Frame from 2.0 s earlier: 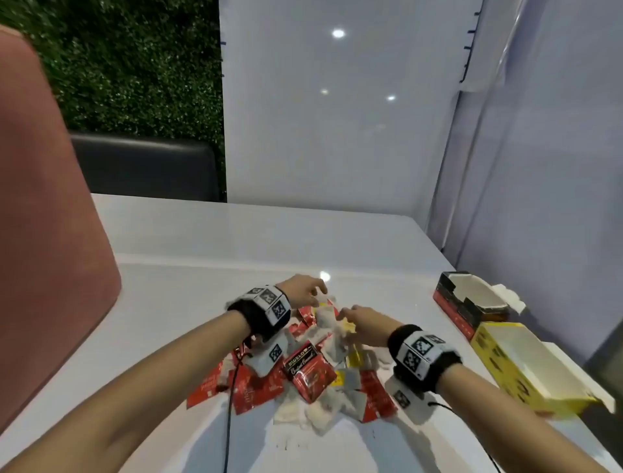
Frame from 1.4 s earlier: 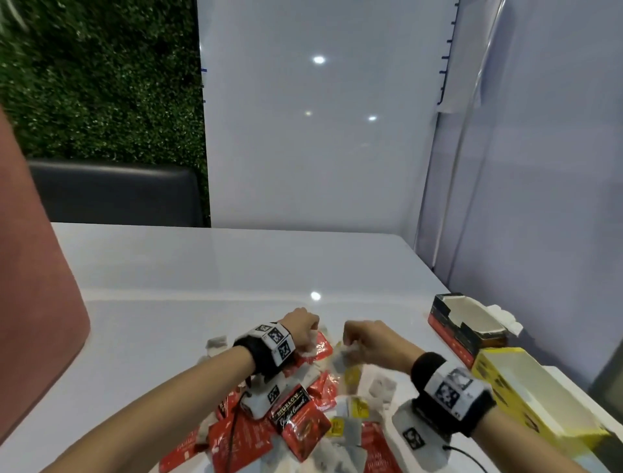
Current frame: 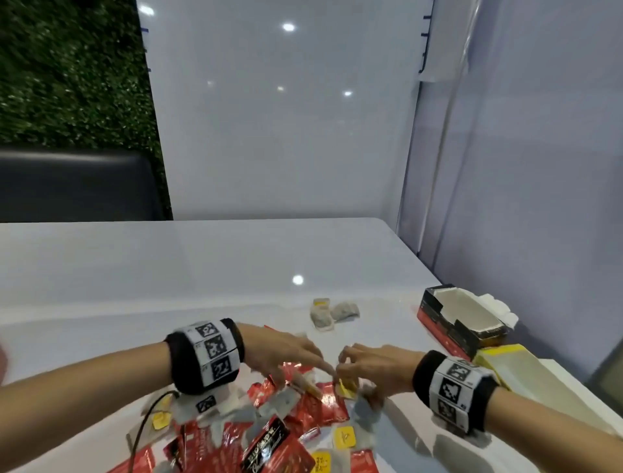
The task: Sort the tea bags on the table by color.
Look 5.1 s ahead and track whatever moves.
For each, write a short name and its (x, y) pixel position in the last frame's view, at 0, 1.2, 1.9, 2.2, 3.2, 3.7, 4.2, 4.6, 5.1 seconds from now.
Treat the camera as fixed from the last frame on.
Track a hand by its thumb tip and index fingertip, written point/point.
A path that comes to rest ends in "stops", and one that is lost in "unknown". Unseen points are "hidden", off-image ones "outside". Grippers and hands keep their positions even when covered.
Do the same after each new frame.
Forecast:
white tea bag with yellow tag: hidden (311, 273) (319, 299) (319, 299) hidden hidden hidden hidden hidden
white tea bag: (350, 387) (374, 274) (338, 305) (338, 304) hidden hidden hidden hidden hidden
white tea bag: hidden hidden hidden (286, 351) (317, 293) hidden hidden hidden hidden
white tea bags with yellow tags: hidden hidden (355, 455) (349, 452) (371, 341) (337, 281) (325, 298) stops
red tea packet: (331, 403) (331, 403) (331, 403) (331, 403) (331, 403) (331, 403) (330, 395) (357, 415) outside
red tea packet: hidden (271, 372) (271, 372) (271, 372) (271, 372) (271, 372) (252, 390) (255, 378) (246, 368)
left hand: (287, 381)/(333, 369) (308, 281)/(307, 277) (287, 345)/(310, 334) (280, 359)/(288, 346) (311, 292)/(308, 282) (268, 305)/(277, 290) (275, 379)/(261, 338) (275, 364)/(261, 328) (256, 370)/(258, 338)
right hand: (368, 393)/(334, 374) (369, 282)/(367, 282) (340, 313)/(337, 294) (355, 439)/(346, 412) (379, 333)/(379, 327) (345, 279)/(346, 273) (331, 400)/(312, 360) (348, 421)/(351, 407) outside/(359, 458)

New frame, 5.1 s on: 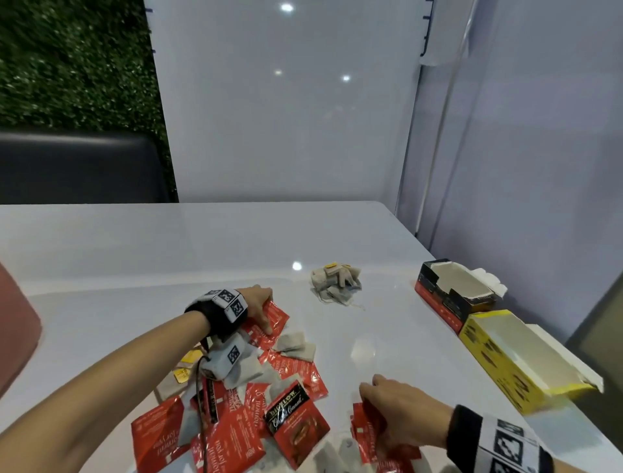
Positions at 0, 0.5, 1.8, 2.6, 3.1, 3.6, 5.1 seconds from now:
red tea packet: (370, 429) (356, 289) (214, 279) (209, 285) stops
red tea packet: (266, 324) (205, 255) (195, 289) stops
white tea bags with yellow tag: hidden hidden (193, 340) (222, 342) (290, 271) (329, 287) (329, 287)
white tea bag: (295, 346) (295, 346) (295, 346) (307, 344) (308, 362) (328, 372) hidden
bunch of red tea packets: hidden hidden hidden (225, 434) (225, 434) hidden (193, 454)
bunch of red tea packets: hidden hidden hidden (300, 373) (300, 373) (300, 373) (302, 387)
left hand: (269, 334)/(270, 307) (209, 251)/(205, 239) (178, 324)/(197, 305) (229, 336)/(230, 326) (290, 271)/(293, 266) (324, 267)/(305, 260) (191, 456)/(163, 396)
right hand: (373, 441)/(365, 402) (341, 294)/(342, 276) (208, 271)/(219, 277) (304, 337)/(301, 337) (315, 372)/(300, 352) (341, 387)/(317, 356) (305, 411)/(304, 378)

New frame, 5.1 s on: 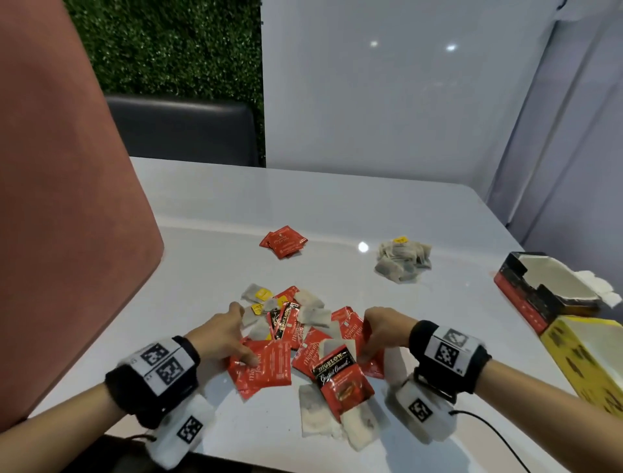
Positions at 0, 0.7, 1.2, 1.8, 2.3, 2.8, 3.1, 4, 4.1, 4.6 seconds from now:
bunch of red tea packets: (261, 366) (262, 251) (284, 240) (269, 246) stops
bunch of red tea packets: (357, 339) (376, 298) (342, 220) (285, 236) stops
bunch of white tea bags with yellow tags: (257, 304) (257, 304) (257, 304) (257, 304) (259, 313) (243, 292) (258, 250) (395, 205) (398, 226) (404, 248)
white tea bag: hidden (310, 306) (310, 306) (310, 306) (315, 312) (352, 275) (411, 226) (411, 248) (411, 248) hidden
left hand: (260, 364)/(244, 317) (252, 253)/(252, 237) (276, 237)/(268, 234) (252, 282)/(264, 264) (262, 330)/(268, 303) (243, 306)/(243, 292) (256, 265)/(261, 252) (393, 219)/(388, 206) (395, 228)/(393, 214) (324, 282)/(328, 274)
right hand: (357, 360)/(360, 334) (393, 300)/(380, 270) (342, 223)/(338, 212) (287, 234)/(294, 227) (318, 331)/(306, 308) (353, 280)/(356, 274) (408, 234)/(418, 228) (444, 271)/(437, 266) (430, 300)/(422, 293) (358, 325)/(349, 293)

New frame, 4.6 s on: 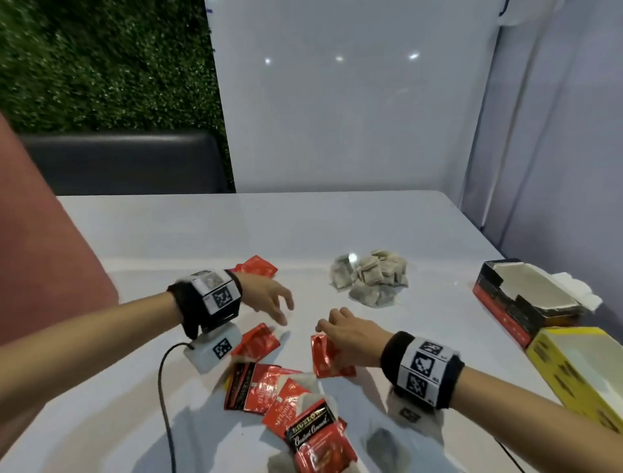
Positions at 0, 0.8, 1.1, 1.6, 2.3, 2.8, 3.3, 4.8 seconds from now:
red tea packet: (331, 356) (308, 417) (330, 401) (289, 252) (237, 274) stops
bunch of red tea packets: (255, 387) (261, 372) (241, 325) (229, 279) (208, 301) stops
red and black tea packet: hidden hidden (254, 372) (254, 372) (254, 370) (259, 354) (260, 344) (240, 357)
red tea packets: hidden hidden (286, 403) (286, 403) (286, 403) (289, 423) (302, 425) (305, 444)
left hand: (290, 320)/(296, 308) (268, 380)/(267, 348) (242, 335)/(245, 324) (224, 278)/(218, 262) (256, 377)/(259, 327) (261, 364)/(252, 333) (262, 350)/(257, 327) (249, 362)/(261, 345)
right hand: (332, 364)/(321, 327) (318, 431)/(302, 406) (338, 393)/(337, 387) (298, 250)/(295, 231) (254, 305)/(255, 291) (307, 418)/(279, 373) (313, 410)/(287, 374) (307, 422)/(296, 389)

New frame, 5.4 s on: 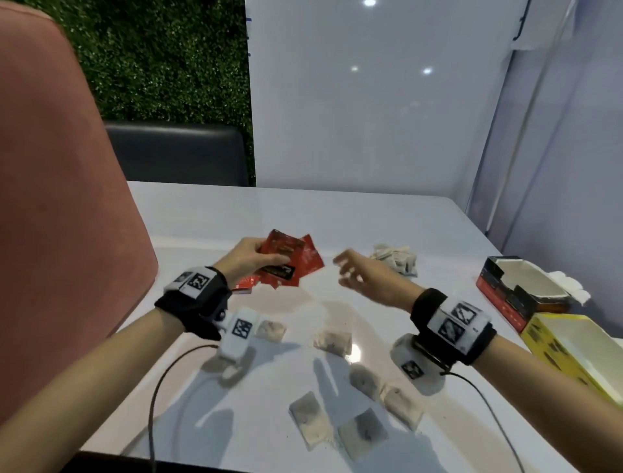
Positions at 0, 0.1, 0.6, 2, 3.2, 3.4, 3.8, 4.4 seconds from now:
red and black tea packet: (283, 257) (259, 245) (249, 263) hidden hidden hidden hidden hidden
red tea packets: (308, 257) (281, 251) hidden hidden hidden hidden hidden hidden
bunch of white tea bags: (385, 395) (385, 395) (347, 355) (399, 273) (389, 266) stops
white tea bag with yellow tag: (272, 331) (272, 331) (272, 331) (354, 282) (356, 264) stops
red and black Bigelow tea packet: hidden hidden hidden hidden (225, 305) (232, 296) (233, 297) (247, 363)
pile of red tea packets: hidden hidden (252, 262) (252, 262) (252, 262) (252, 254) (252, 251) (275, 324)
left hand: (288, 261)/(288, 255) (265, 249)/(262, 244) (254, 263)/(232, 247) (356, 286)/(354, 282) (215, 315)/(221, 246) (221, 306)/(230, 241) (230, 298)/(246, 252) (241, 362)/(271, 312)
right hand: (337, 279)/(335, 262) (355, 336)/(360, 307) (357, 363)/(349, 356) (386, 283)/(382, 274) (366, 232)/(358, 217) (292, 251)/(290, 231) (265, 275)/(248, 252) (290, 343)/(267, 305)

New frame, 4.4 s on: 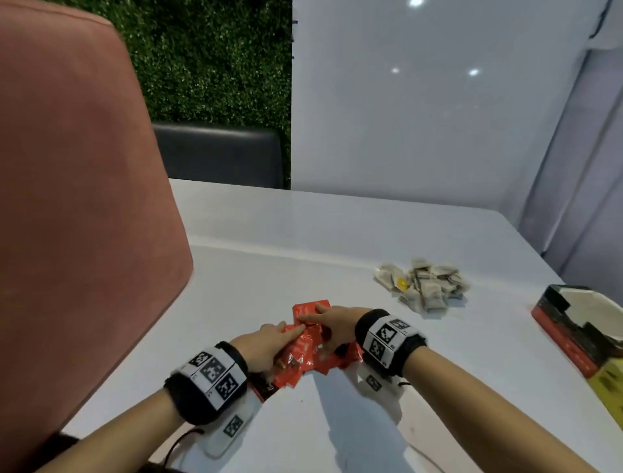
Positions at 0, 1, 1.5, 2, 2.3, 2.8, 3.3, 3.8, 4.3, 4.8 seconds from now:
red and black Bigelow tea packet: (275, 375) (278, 384) (274, 377) (289, 357) (296, 375) (291, 344) (228, 370) (292, 362) (283, 359) (304, 366)
red and black Bigelow tea packet: hidden (362, 368) (365, 347) (361, 362) (344, 394) (304, 362) (230, 378) (298, 373) (323, 363) hidden
red and black Bigelow tea packet: hidden hidden hidden hidden hidden hidden hidden (328, 353) (383, 358) (356, 367)
pile of red tea packets: (311, 346) (327, 459) stops
left hand: (270, 374)/(302, 323) (281, 387)/(279, 365) (280, 386)/(289, 366) (290, 349)/(289, 338) (312, 371)/(314, 329) (322, 351)/(334, 332) (235, 334)/(265, 348) (321, 340)/(333, 348) (319, 353)/(329, 349) (345, 366)/(346, 353)
right hand: (321, 359)/(299, 316) (365, 388)/(360, 343) (381, 342)/(377, 326) (363, 344)/(359, 323) (335, 365)/(337, 349) (302, 320)/(301, 316) (303, 398)/(302, 346) (324, 377)/(328, 360) (401, 356)/(396, 355) (391, 348)/(379, 328)

